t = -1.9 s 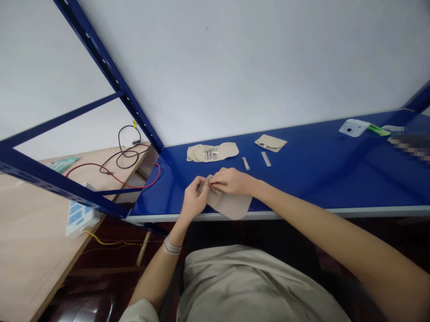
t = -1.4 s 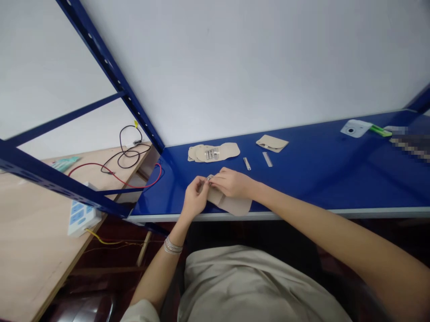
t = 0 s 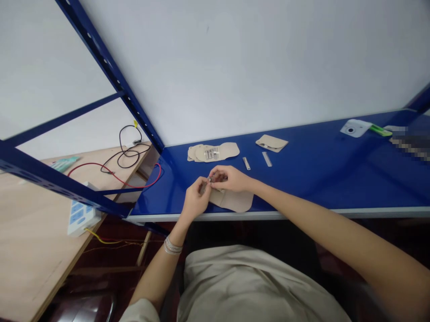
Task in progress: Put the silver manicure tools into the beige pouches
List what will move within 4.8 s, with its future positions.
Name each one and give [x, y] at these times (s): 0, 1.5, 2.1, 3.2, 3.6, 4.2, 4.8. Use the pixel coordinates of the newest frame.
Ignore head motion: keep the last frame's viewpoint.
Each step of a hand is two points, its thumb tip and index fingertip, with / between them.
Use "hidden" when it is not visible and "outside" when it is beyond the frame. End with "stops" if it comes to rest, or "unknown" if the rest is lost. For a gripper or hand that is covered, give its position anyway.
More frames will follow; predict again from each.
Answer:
right hand: [212, 186]/[210, 181] [212, 189]/[214, 189] [212, 188]/[212, 184] [221, 185]/[214, 182] [222, 180]/[214, 179] [222, 179]/[218, 186] [216, 188]/[219, 186]

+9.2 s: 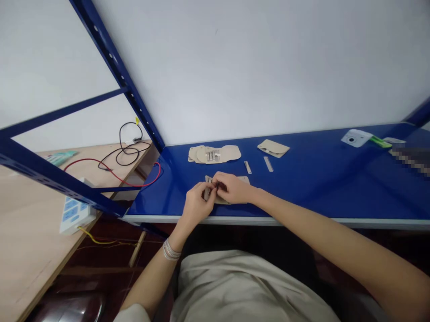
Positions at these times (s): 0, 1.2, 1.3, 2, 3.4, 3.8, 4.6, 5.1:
silver nail clipper: [210, 185] [209, 185] [209, 185] [209, 182] [212, 179] [215, 178] stops
left hand: [214, 190]/[214, 190] [213, 191]/[214, 190] [213, 192]/[214, 191] [208, 187]/[210, 187] [207, 183]/[207, 185] [211, 187]/[210, 186] [212, 188]/[209, 178] [212, 187]/[209, 179]
right hand: [219, 190]/[216, 190] [220, 190]/[215, 190] [219, 189]/[214, 190] [219, 187]/[207, 185] [222, 178]/[213, 172] [221, 171]/[214, 178] [225, 162]/[220, 171] [220, 169]/[217, 176]

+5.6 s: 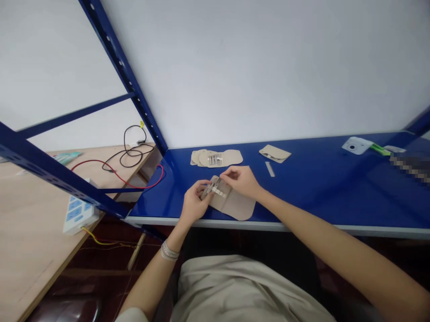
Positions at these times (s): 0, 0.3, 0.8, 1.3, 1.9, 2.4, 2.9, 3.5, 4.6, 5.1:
silver nail clipper: [217, 183] [212, 188] [210, 188] [210, 188] [210, 190] [211, 187] [211, 189] [210, 188] stops
silver nail clipper: [250, 171] [250, 171] [250, 171] [250, 171] [249, 172] [232, 173] [224, 183] [224, 182] [216, 189] [215, 191]
right hand: [221, 177]/[223, 181] [216, 192]/[217, 197] [215, 193]/[214, 197] [215, 194]/[214, 198] [248, 171]/[249, 166] [231, 174]/[229, 165] [225, 183]/[226, 177] [224, 182]/[225, 175] [222, 187]/[221, 188] [220, 188]/[218, 190]

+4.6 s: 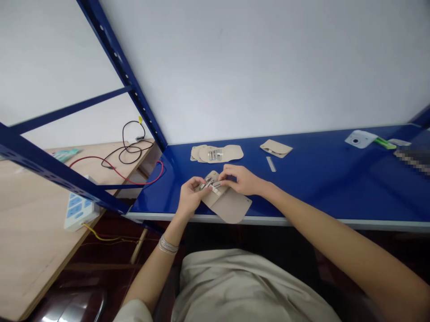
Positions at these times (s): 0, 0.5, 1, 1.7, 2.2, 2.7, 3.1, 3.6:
silver nail clipper: [216, 184] [215, 186] [213, 186] [215, 189] [212, 192] stops
left hand: [213, 187]/[205, 185] [212, 188]/[205, 184] [211, 185]/[207, 182] [214, 188]/[210, 173] [214, 188]/[212, 180] stops
right hand: [222, 183]/[221, 183] [220, 183]/[217, 185] [218, 184]/[215, 186] [219, 184]/[217, 179] [218, 190]/[216, 184] [217, 193]/[215, 186] [217, 190]/[215, 185] [216, 187]/[213, 176]

